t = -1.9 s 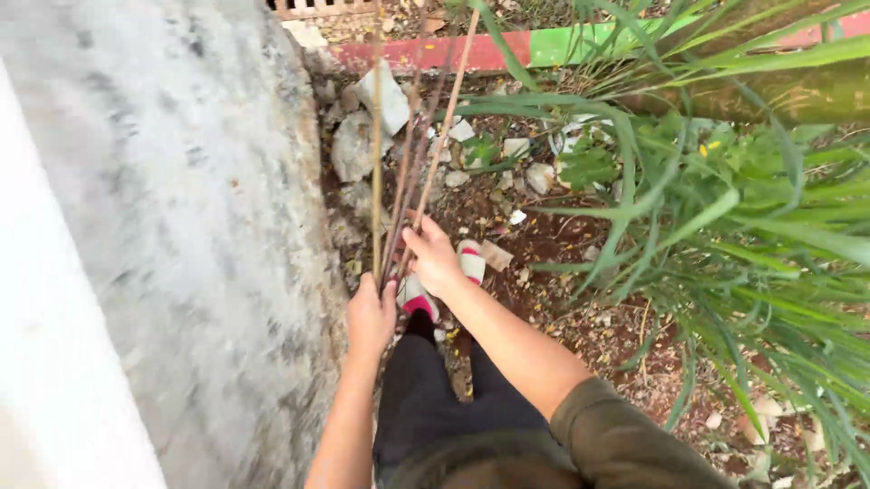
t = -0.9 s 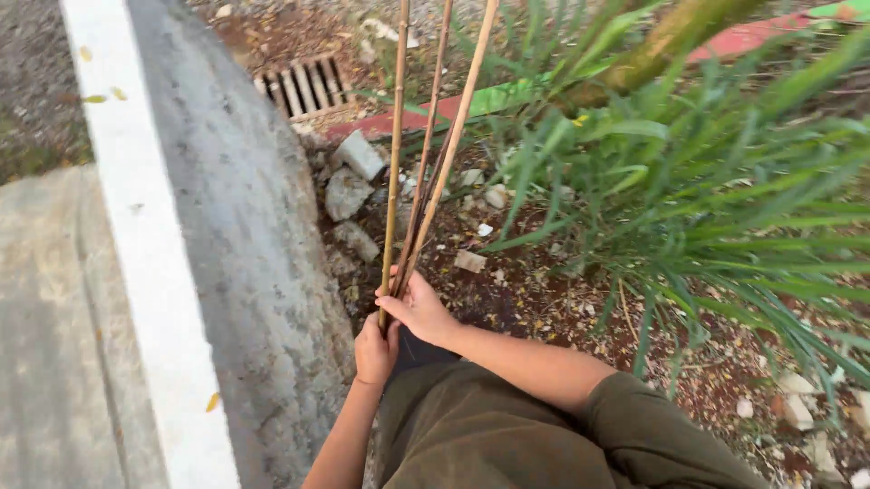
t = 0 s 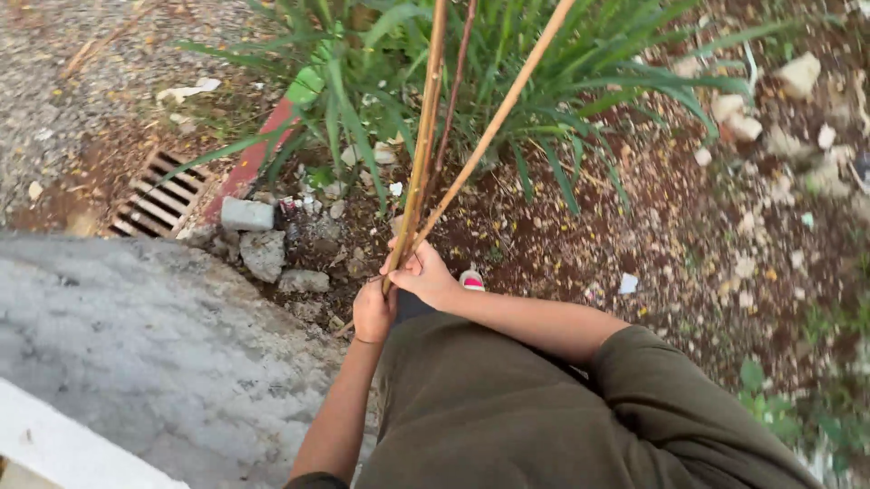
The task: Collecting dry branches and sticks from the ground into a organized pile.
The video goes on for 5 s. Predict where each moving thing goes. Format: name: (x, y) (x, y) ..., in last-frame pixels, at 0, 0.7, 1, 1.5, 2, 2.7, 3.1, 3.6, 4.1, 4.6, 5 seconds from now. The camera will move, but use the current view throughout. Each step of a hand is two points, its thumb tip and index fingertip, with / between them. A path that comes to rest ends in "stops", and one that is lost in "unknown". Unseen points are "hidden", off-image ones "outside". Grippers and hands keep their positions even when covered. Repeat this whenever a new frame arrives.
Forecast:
bundle of long dry sticks: (446, 143) (421, 149) (444, 144) (550, 174) (729, 271) outside outside outside outside outside outside
left hand: (393, 283)/(385, 277) (385, 279)/(384, 259) (424, 285)/(423, 257) (524, 313)/(524, 286) (593, 304)/(616, 286) (772, 218)/(788, 205) (865, 187)/(869, 168) outside outside outside outside
right hand: (392, 275)/(390, 246) (377, 267)/(383, 242) (416, 275)/(420, 251) (525, 306)/(526, 284) (649, 283)/(652, 275) (821, 209)/(819, 207) outside outside outside outside outside

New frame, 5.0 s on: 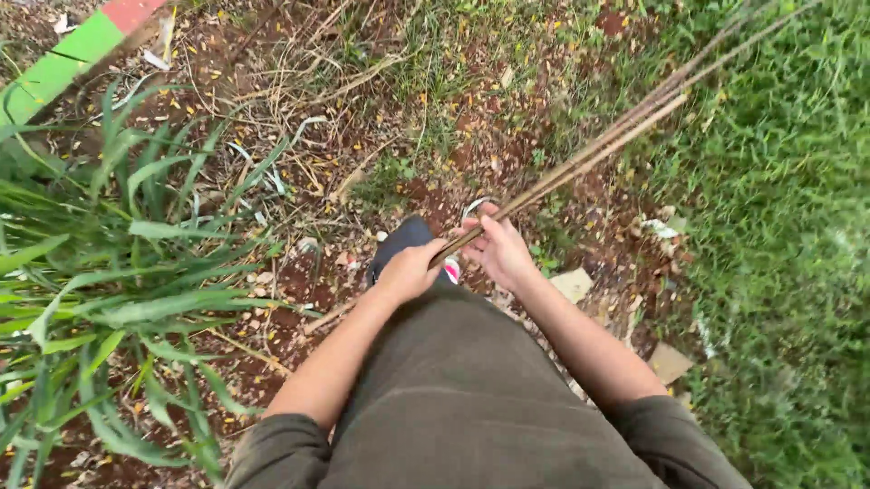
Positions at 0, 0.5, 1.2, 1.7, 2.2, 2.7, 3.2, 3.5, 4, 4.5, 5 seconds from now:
bundle of long dry sticks: (544, 186) (552, 15) outside outside outside outside outside outside hidden hidden hidden
left hand: (443, 267)/(448, 248) (460, 98)/(462, 82) outside outside outside outside outside outside outside outside outside
right hand: (489, 222)/(486, 207) (490, 56)/(490, 56) outside outside outside outside outside outside outside outside outside

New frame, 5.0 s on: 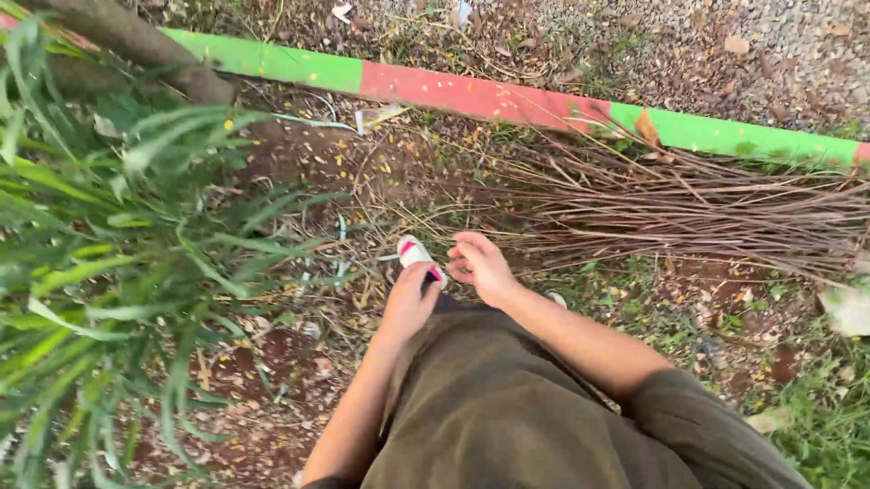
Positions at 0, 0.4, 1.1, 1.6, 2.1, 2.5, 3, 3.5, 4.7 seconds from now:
left hand: (439, 283)/(436, 265) (358, 241)/(353, 218) (304, 53)/(300, 34) outside outside outside outside outside outside
right hand: (465, 241)/(459, 236) (405, 191)/(400, 185) (348, 8)/(344, 5) outside outside outside outside outside outside

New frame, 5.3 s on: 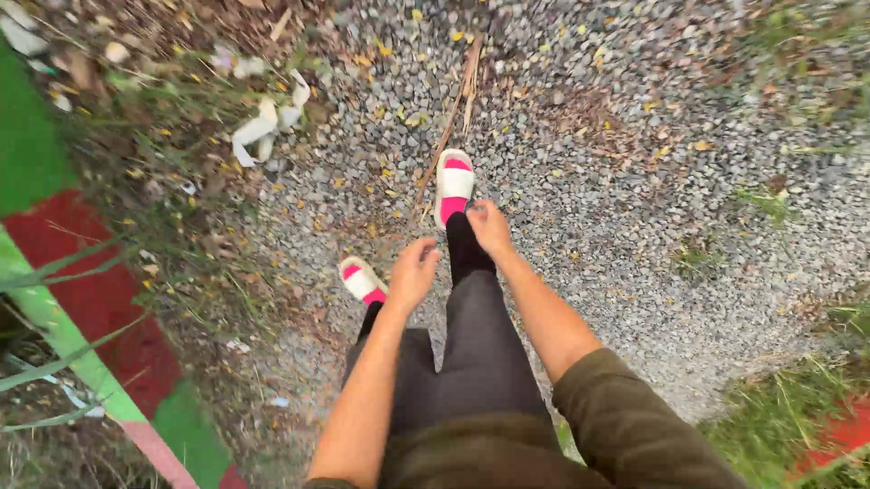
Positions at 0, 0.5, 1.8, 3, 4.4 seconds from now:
pale split dry stick: (447, 129) (447, 129) (438, 193) (316, 466) outside
left hand: (436, 254)/(432, 242) (454, 194)/(451, 189) (372, 297)/(355, 283) outside outside
right hand: (469, 213)/(478, 204) (467, 115)/(478, 107) (427, 216)/(427, 192) outside outside

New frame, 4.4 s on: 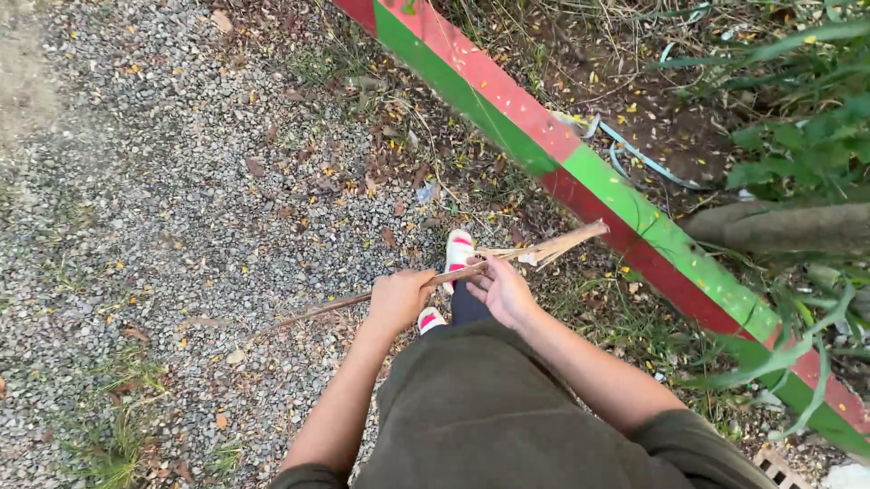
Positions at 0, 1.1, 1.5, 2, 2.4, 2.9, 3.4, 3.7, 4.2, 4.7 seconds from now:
pale split dry stick: (435, 280) (334, 104) (299, 55) outside outside outside outside stops
left hand: (431, 288)/(432, 276) (290, 49)/(295, 39) outside outside outside outside outside outside outside outside
right hand: (491, 257)/(480, 255) (336, 28)/(332, 17) outside outside outside outside outside outside outside outside

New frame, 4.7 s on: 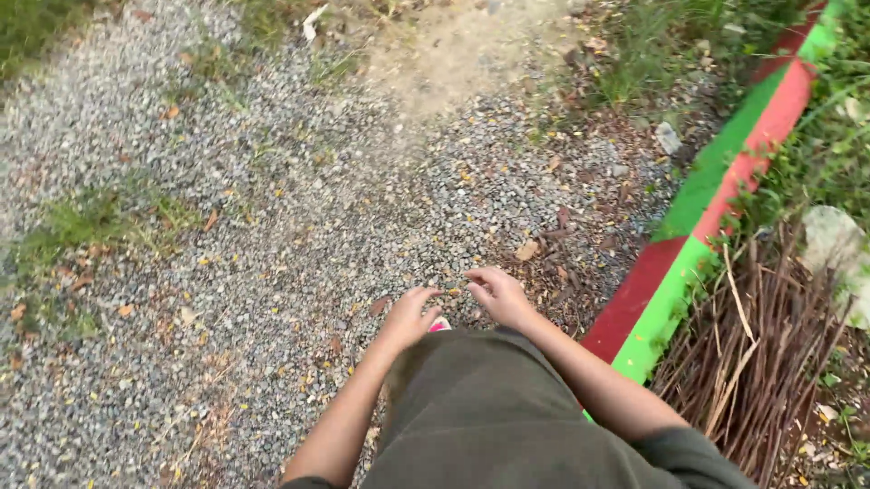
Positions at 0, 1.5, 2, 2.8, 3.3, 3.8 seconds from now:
left hand: (442, 312)/(442, 296) (367, 49)/(368, 45) outside outside outside outside
right hand: (472, 286)/(470, 276) (390, 32)/(386, 31) outside outside outside outside

